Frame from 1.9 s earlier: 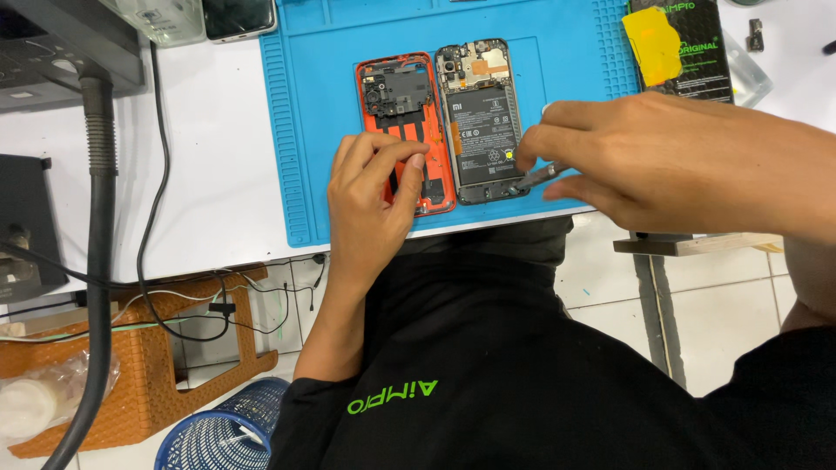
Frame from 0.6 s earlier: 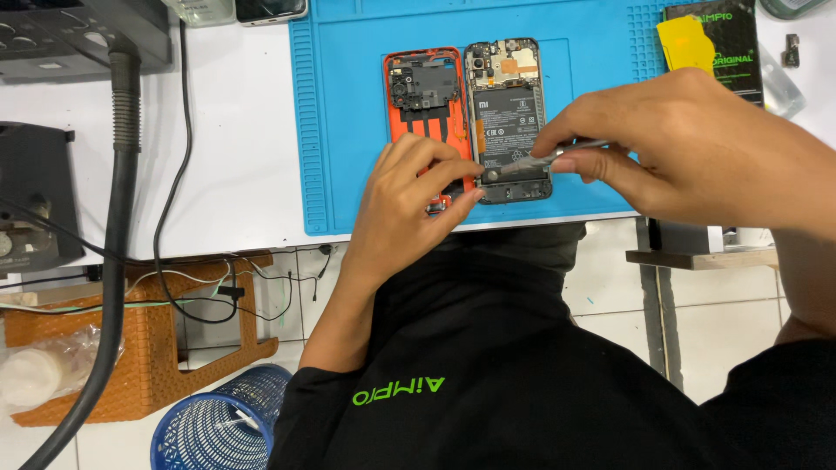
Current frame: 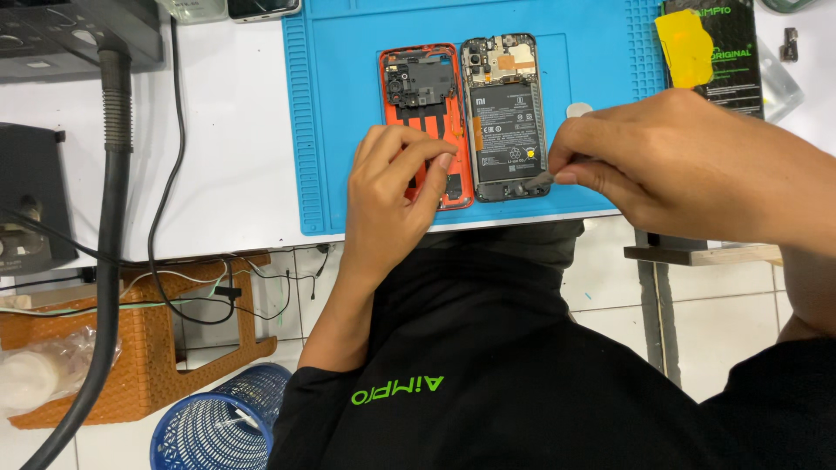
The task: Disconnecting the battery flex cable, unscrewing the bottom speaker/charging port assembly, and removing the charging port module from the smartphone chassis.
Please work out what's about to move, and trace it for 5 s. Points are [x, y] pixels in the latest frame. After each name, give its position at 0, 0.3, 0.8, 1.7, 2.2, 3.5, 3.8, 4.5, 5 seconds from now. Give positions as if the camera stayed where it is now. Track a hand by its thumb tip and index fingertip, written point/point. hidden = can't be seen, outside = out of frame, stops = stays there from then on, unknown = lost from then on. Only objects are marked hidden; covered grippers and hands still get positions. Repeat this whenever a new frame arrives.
silver precision screwdriver: [543, 179] [542, 178] [537, 183] [541, 180] [544, 178] [546, 181] [551, 180] [534, 166] [516, 183]
left hand: [446, 155]/[452, 155] [432, 147]/[444, 144] [434, 146]/[443, 146] [436, 148]/[445, 145] [437, 146]/[446, 144] [439, 147]/[448, 145] [440, 147]/[449, 145] [484, 190]/[478, 179] [447, 154]/[451, 156]
right hand: [572, 180]/[561, 174] [568, 178]/[556, 172] [554, 185]/[563, 172] [565, 195]/[547, 191] [563, 189]/[548, 177] [552, 208]/[557, 176] [554, 206]/[562, 174] [558, 174]/[537, 154] [542, 186]/[537, 180]

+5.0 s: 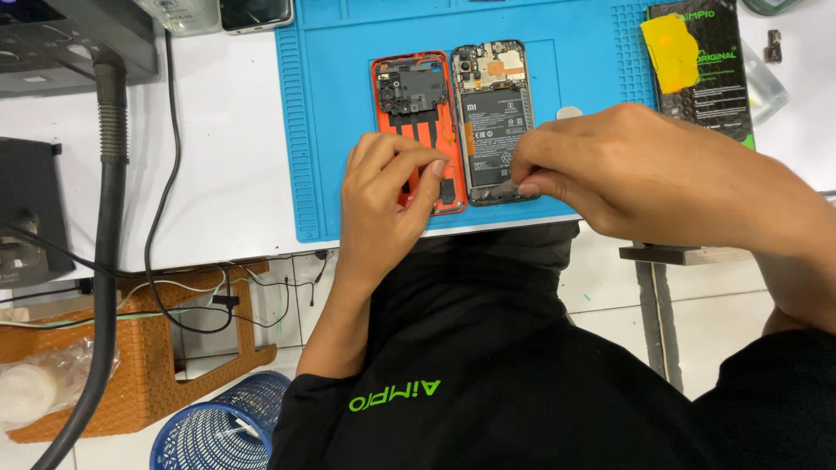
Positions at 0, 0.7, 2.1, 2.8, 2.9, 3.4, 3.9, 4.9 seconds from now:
right hand: [532, 190]/[528, 185] [493, 201]/[538, 192] [558, 185]/[498, 199] [576, 181]/[474, 205] [502, 199]/[524, 191] [557, 180]/[514, 201] [508, 199]/[514, 192] [504, 200]/[543, 187]

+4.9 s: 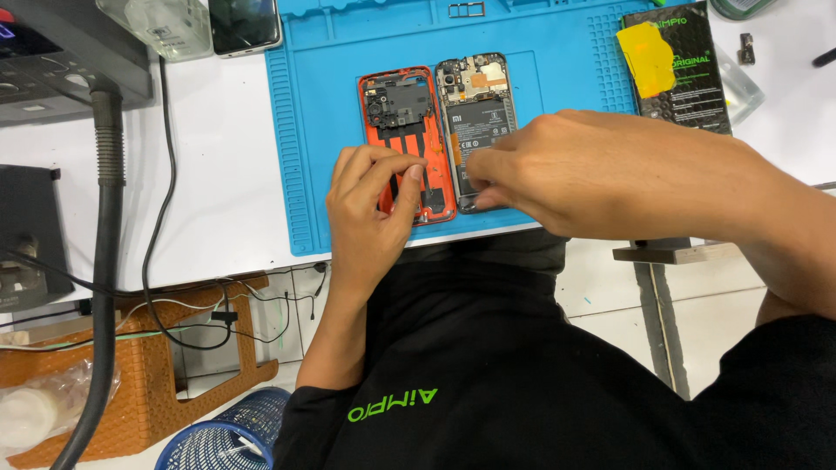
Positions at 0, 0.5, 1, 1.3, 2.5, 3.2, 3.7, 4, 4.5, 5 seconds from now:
silver precision screwdriver: hidden [486, 197] [481, 182] [483, 171] [574, 105] [564, 108] stops
left hand: [415, 166]/[422, 169] [414, 167]/[423, 167] [442, 193]/[448, 182] [444, 189]/[441, 194] [418, 168]/[424, 162] [430, 174]/[433, 166] stops
right hand: [489, 208]/[526, 195] [494, 224]/[501, 197] [514, 187]/[506, 179] [521, 169]/[505, 156] [590, 123]/[591, 107] [508, 205]/[512, 192] [501, 199]/[512, 204] [509, 193]/[512, 209] [491, 212]/[494, 204] [488, 212]/[489, 204]

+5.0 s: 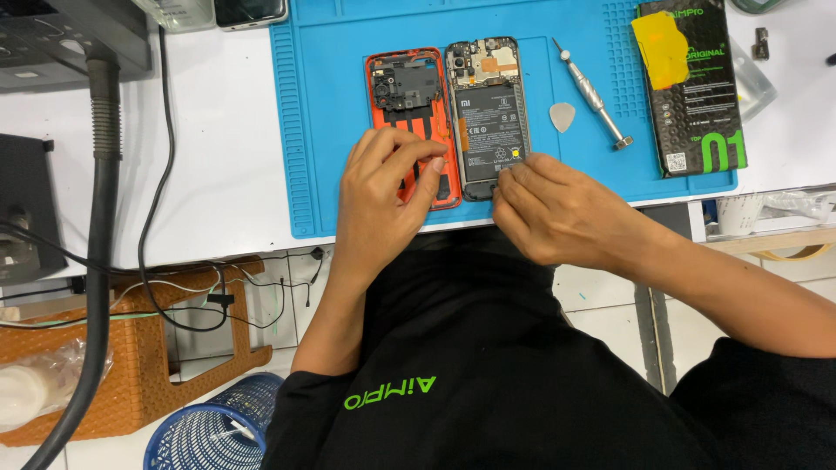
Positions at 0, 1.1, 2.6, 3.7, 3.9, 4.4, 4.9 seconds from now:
black bottom speaker module: [481, 191] [422, 155] [397, 137] stops
left hand: [443, 158]/[447, 152] [417, 170]/[404, 156] [488, 186]/[490, 175] [487, 196]/[488, 178] stops
right hand: [496, 199]/[497, 191] [498, 138]/[493, 131] [535, 169]/[533, 176] [532, 165]/[540, 183] [527, 168]/[536, 183] [527, 181]/[528, 170] [519, 173]/[528, 169]

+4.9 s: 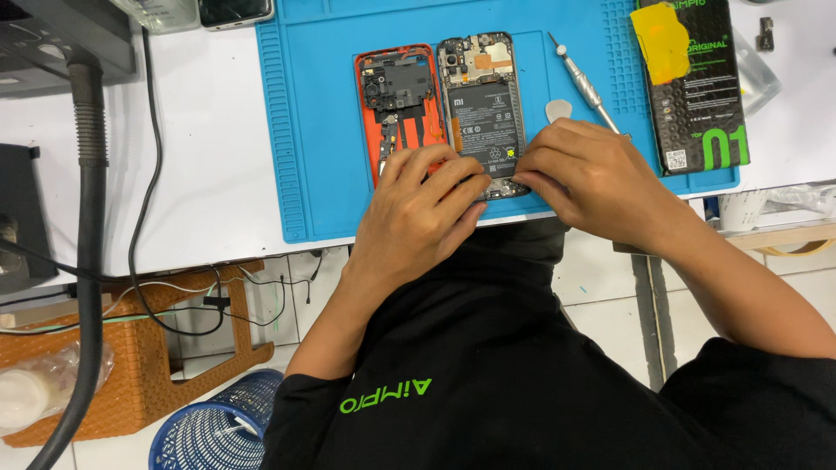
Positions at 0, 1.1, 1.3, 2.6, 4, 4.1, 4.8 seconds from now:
gray opening pick: [558, 111] hidden hidden hidden [548, 97] [524, 120] [528, 128]
left hand: [481, 197]/[485, 179] [478, 199]/[481, 179] [478, 199]/[481, 179] [488, 195]/[481, 165] [480, 181]/[463, 150] stops
right hand: [513, 175]/[522, 170] [534, 80]/[507, 67] [529, 83]/[505, 62] [532, 130]/[540, 144] [555, 91]/[558, 92] [529, 116]/[527, 115] [540, 119]/[539, 114]

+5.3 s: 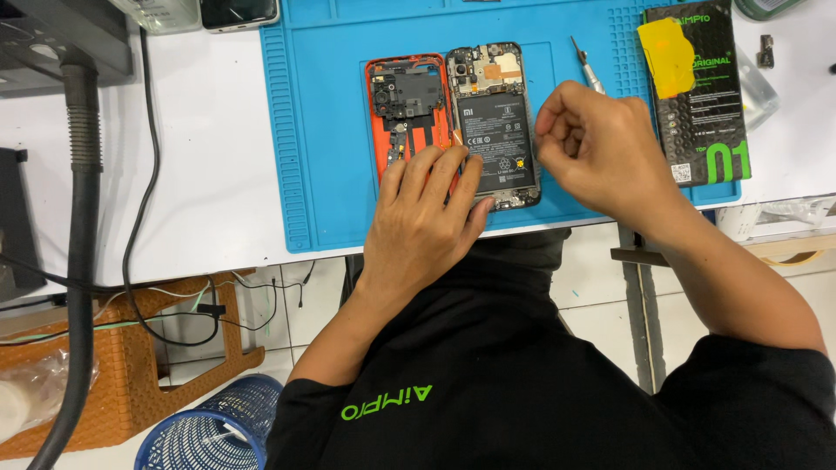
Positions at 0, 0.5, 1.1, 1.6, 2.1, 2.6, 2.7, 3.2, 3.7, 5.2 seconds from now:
black phone battery: [496, 141] [496, 141] [496, 141] [499, 139] [494, 133] [457, 133] [456, 133] [400, 112] [318, 129] [345, 147]
gray opening pick: [536, 149] [537, 151] [538, 153] [540, 155] [520, 155] [515, 156] [513, 160] [554, 132] [561, 143] hidden
open smartphone chassis: [494, 127] [494, 127] [494, 127] [494, 127] [494, 127] [494, 127] [494, 127] [494, 127] [494, 127] [544, 103]
left hand: [488, 190]/[474, 161] [490, 189]/[476, 160] [491, 191]/[476, 161] [490, 192]/[477, 160] [517, 181]/[475, 136] [464, 159]/[445, 170] [462, 160]/[445, 176] [392, 143]/[381, 134] [315, 149]/[284, 107] [491, 136]/[467, 106]
right hand: [551, 141]/[545, 141] [549, 145]/[539, 143] [539, 138]/[552, 137] [533, 138]/[555, 138] [509, 132]/[538, 127] [525, 151]/[519, 146] [523, 154]/[514, 152] [559, 122]/[558, 121] [547, 143]/[562, 128] [586, 99]/[605, 107]

